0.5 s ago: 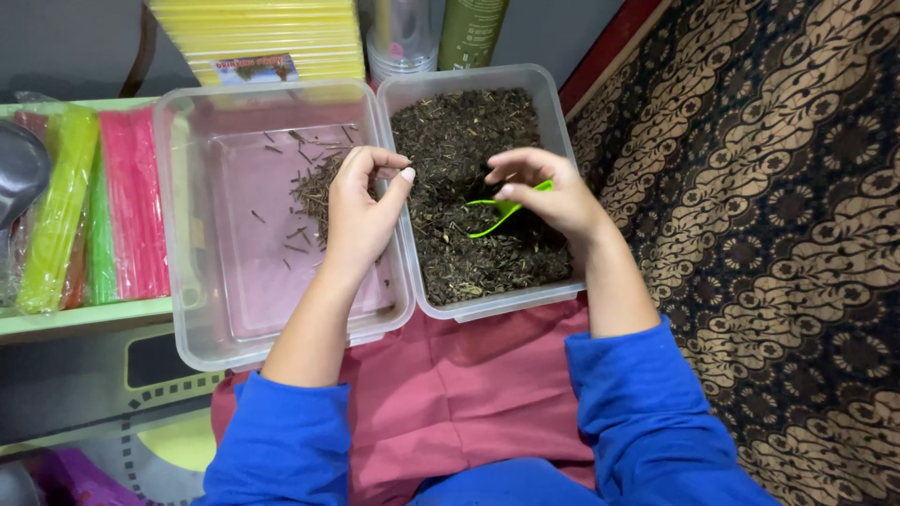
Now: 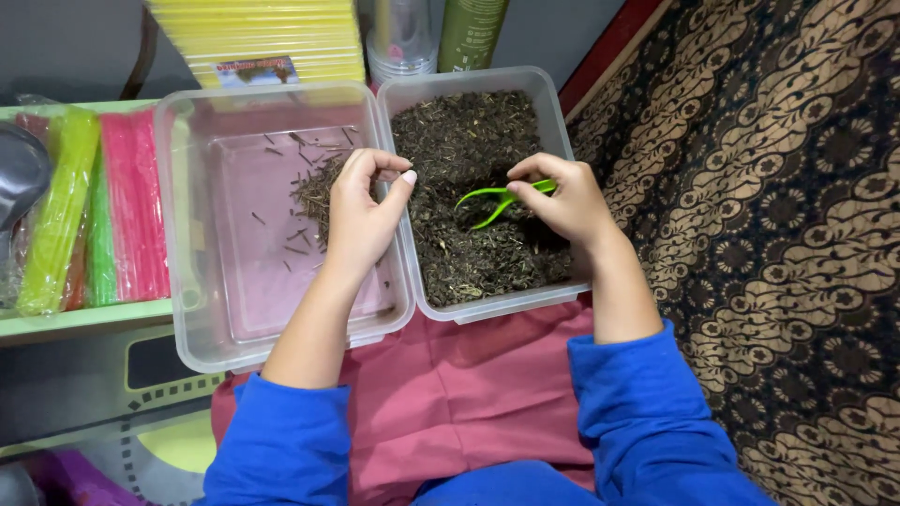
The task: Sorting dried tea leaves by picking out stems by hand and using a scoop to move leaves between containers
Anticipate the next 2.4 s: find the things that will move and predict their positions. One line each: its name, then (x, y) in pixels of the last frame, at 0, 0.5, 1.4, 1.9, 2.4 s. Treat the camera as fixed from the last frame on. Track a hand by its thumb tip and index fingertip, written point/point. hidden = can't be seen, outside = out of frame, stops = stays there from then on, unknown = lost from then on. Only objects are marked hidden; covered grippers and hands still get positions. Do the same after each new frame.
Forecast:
green plastic scoop: (505, 197) (499, 138) (492, 174) (497, 178) (492, 197)
left hand: (409, 175)/(406, 167) (411, 175)/(408, 167) (415, 179)/(411, 171) (423, 185)/(421, 175) (444, 221)/(450, 201)
right hand: (510, 187)/(505, 172) (518, 158)/(508, 145) (508, 168)/(497, 164) (530, 150)/(514, 160) (519, 164)/(502, 177)

